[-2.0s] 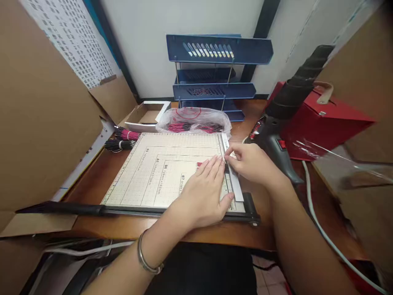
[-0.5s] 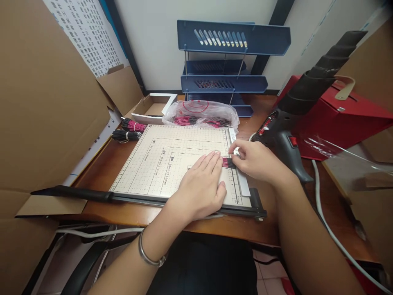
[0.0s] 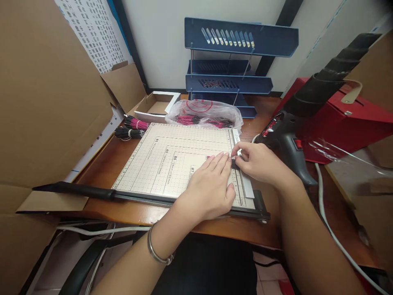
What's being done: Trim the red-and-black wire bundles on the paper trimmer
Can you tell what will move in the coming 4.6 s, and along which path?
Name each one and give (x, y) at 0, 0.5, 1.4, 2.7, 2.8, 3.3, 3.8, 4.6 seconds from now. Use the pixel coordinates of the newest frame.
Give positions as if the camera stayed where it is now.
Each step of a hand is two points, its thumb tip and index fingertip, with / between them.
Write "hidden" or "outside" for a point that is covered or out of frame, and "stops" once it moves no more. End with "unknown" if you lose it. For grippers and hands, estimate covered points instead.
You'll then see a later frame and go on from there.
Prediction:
left hand: (234, 184)/(231, 160) (247, 212)/(239, 169) (237, 179)/(228, 155) (239, 183)/(230, 156) (239, 183)/(230, 157) unknown
right hand: (237, 158)/(233, 158) (238, 152)/(234, 153) (240, 156)/(234, 155) (237, 159)/(231, 161) (238, 158)/(232, 159) (241, 157)/(238, 159) (239, 159)/(237, 161) (239, 167)/(239, 155)

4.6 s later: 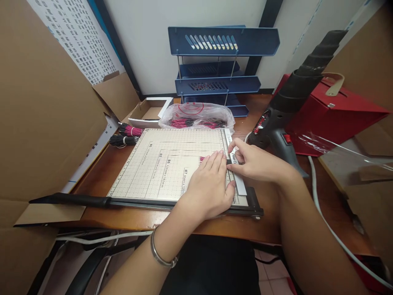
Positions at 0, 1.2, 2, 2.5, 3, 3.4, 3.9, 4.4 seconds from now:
left hand: (234, 181)/(226, 157) (229, 164)/(228, 137) (205, 171)/(207, 149) (204, 179)/(206, 155) (203, 157)/(204, 156) (202, 158)/(199, 162) (198, 157)/(199, 157) (209, 165)/(213, 160)
right hand: (231, 166)/(231, 154) (237, 143)/(234, 141) (215, 176)/(219, 153) (214, 177)/(216, 157) stops

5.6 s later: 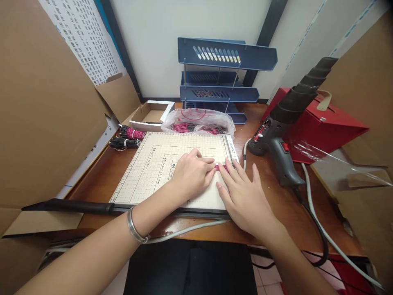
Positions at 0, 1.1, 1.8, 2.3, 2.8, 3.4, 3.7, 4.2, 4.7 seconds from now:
left hand: (215, 169)/(215, 171) (218, 193)/(209, 168) (220, 194)/(213, 169) (221, 194)/(213, 169) (228, 183)/(220, 164) (226, 188)/(213, 162) (220, 189)/(196, 160) (211, 179)/(210, 161) (204, 168)/(203, 174)

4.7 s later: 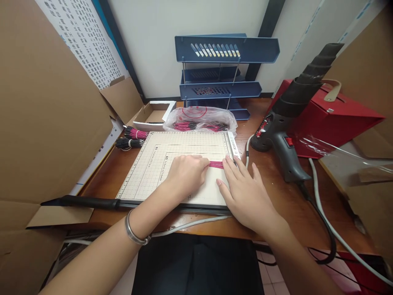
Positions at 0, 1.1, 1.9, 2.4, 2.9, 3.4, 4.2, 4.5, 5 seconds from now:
small bunch of short red wires with black ends: (218, 165) hidden (225, 166) (228, 167) (228, 166) (227, 166) stops
left hand: (206, 165)/(205, 170) (227, 193)/(224, 164) (235, 200)/(226, 165) (234, 200)/(227, 166) unknown
right hand: (220, 180)/(223, 161) (223, 181)/(222, 160) (232, 156)/(229, 147) (230, 160)/(231, 164) (236, 172)/(233, 162) (237, 172)/(231, 165) (236, 172)/(231, 164) (236, 171)/(231, 164) (235, 166)/(229, 163)

